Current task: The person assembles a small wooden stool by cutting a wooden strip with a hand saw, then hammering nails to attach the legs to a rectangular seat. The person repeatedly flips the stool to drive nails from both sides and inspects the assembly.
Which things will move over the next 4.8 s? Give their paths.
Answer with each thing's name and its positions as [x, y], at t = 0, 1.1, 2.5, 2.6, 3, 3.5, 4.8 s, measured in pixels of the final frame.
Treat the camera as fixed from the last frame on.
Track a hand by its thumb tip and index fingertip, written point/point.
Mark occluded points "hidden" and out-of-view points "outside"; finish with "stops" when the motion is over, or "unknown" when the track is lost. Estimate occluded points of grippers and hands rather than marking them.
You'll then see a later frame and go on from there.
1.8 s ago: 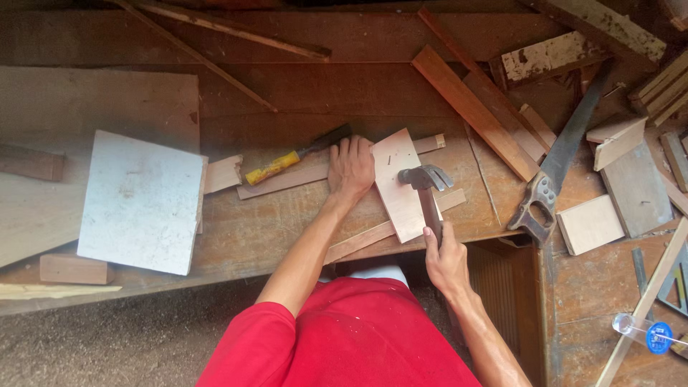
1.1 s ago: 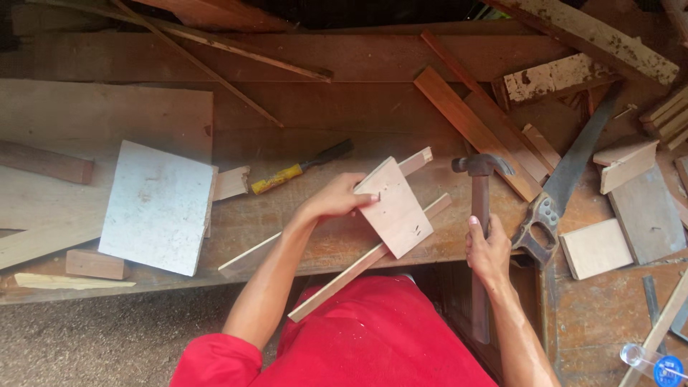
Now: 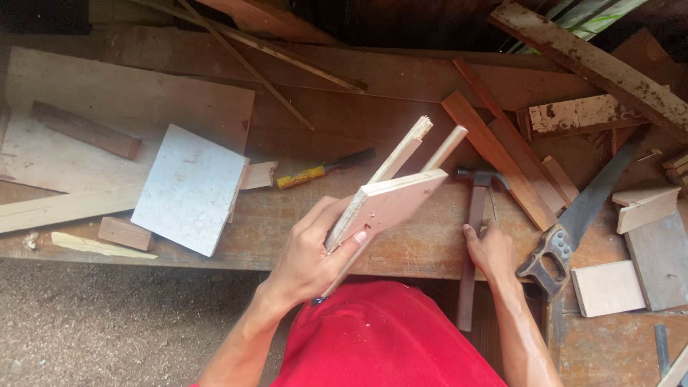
wooden stool assembly (board with two legs): [387, 204] [384, 190] [435, 207] [436, 201] [453, 141] [436, 83] [400, 178]
claw hammer: [474, 224] [488, 217] stops
left hand: [362, 237]/[359, 202] [308, 197]/[334, 201] [347, 218]/[377, 230] [349, 212]/[378, 225] [354, 159]/[383, 179] [340, 110]/[374, 144] [353, 195]/[363, 203]
right hand: [468, 225]/[483, 222] [472, 227]/[421, 223] [508, 228]/[472, 195] [512, 221]/[475, 190] [532, 151]/[485, 135] [546, 73]/[494, 71] [452, 172]/[430, 176]

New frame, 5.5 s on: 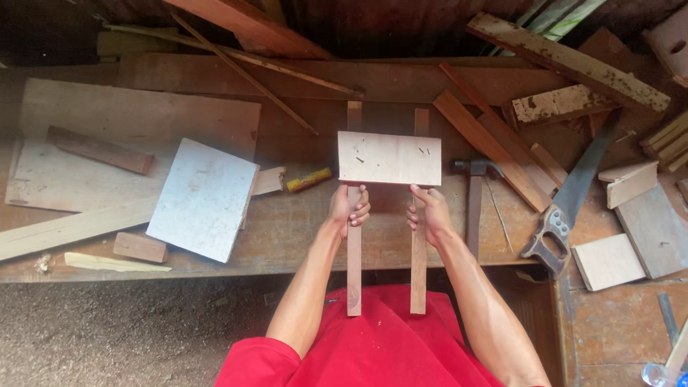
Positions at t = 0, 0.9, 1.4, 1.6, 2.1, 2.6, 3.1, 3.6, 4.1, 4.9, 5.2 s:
wooden stool assembly (board with two legs): [389, 161] [405, 167] [403, 164] [409, 157] [394, 164] [369, 172] [366, 178] [408, 173] [436, 111] [428, 102] [398, 146]
yellow-handled chisel: [313, 178] [313, 178] [313, 178] [313, 178] [285, 177] [320, 199] stops
left hand: [350, 182]/[363, 190] [379, 161]/[374, 161] [369, 180]/[357, 167] [344, 180]/[331, 158] [294, 193]/[285, 191] [346, 264]/[333, 242] [330, 255]/[324, 243] [350, 231]/[344, 219] [379, 129]/[374, 132] [386, 147]/[378, 156] [376, 182]/[370, 188]
right hand: [413, 185]/[414, 192] [425, 189]/[425, 196] [421, 189]/[429, 186] [429, 180]/[440, 176] [413, 194]/[430, 191] [396, 252]/[417, 246] [373, 267]/[375, 267] [397, 231]/[405, 219] [425, 151]/[428, 140] [426, 151]/[425, 153] [409, 182]/[413, 185]

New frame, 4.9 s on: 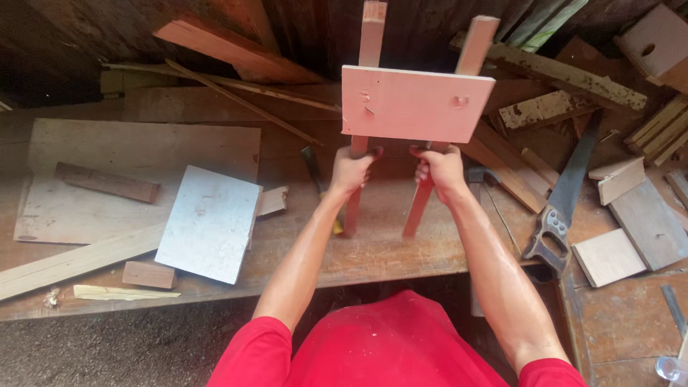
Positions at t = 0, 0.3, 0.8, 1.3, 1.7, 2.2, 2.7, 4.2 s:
wooden stool assembly (board with two legs): [414, 108] [390, 151] [387, 168] [386, 160] stops
yellow-handled chisel: [320, 188] [320, 188] [320, 188] [316, 207] [295, 231] [277, 255] [295, 249] [319, 237]
left hand: [378, 152]/[371, 162] [372, 187]/[366, 193] [352, 213]/[346, 203] [323, 224]/[310, 209] [313, 246]/[302, 238] [311, 262]/[299, 256] [313, 262]/[301, 254] [298, 242]/[298, 243]
right hand: [416, 153]/[416, 155] [403, 185]/[407, 188] [410, 206]/[425, 191] [414, 210]/[420, 201] [391, 238]/[397, 239] [393, 233]/[396, 240] [396, 238]/[400, 242] [294, 156]/[297, 141]

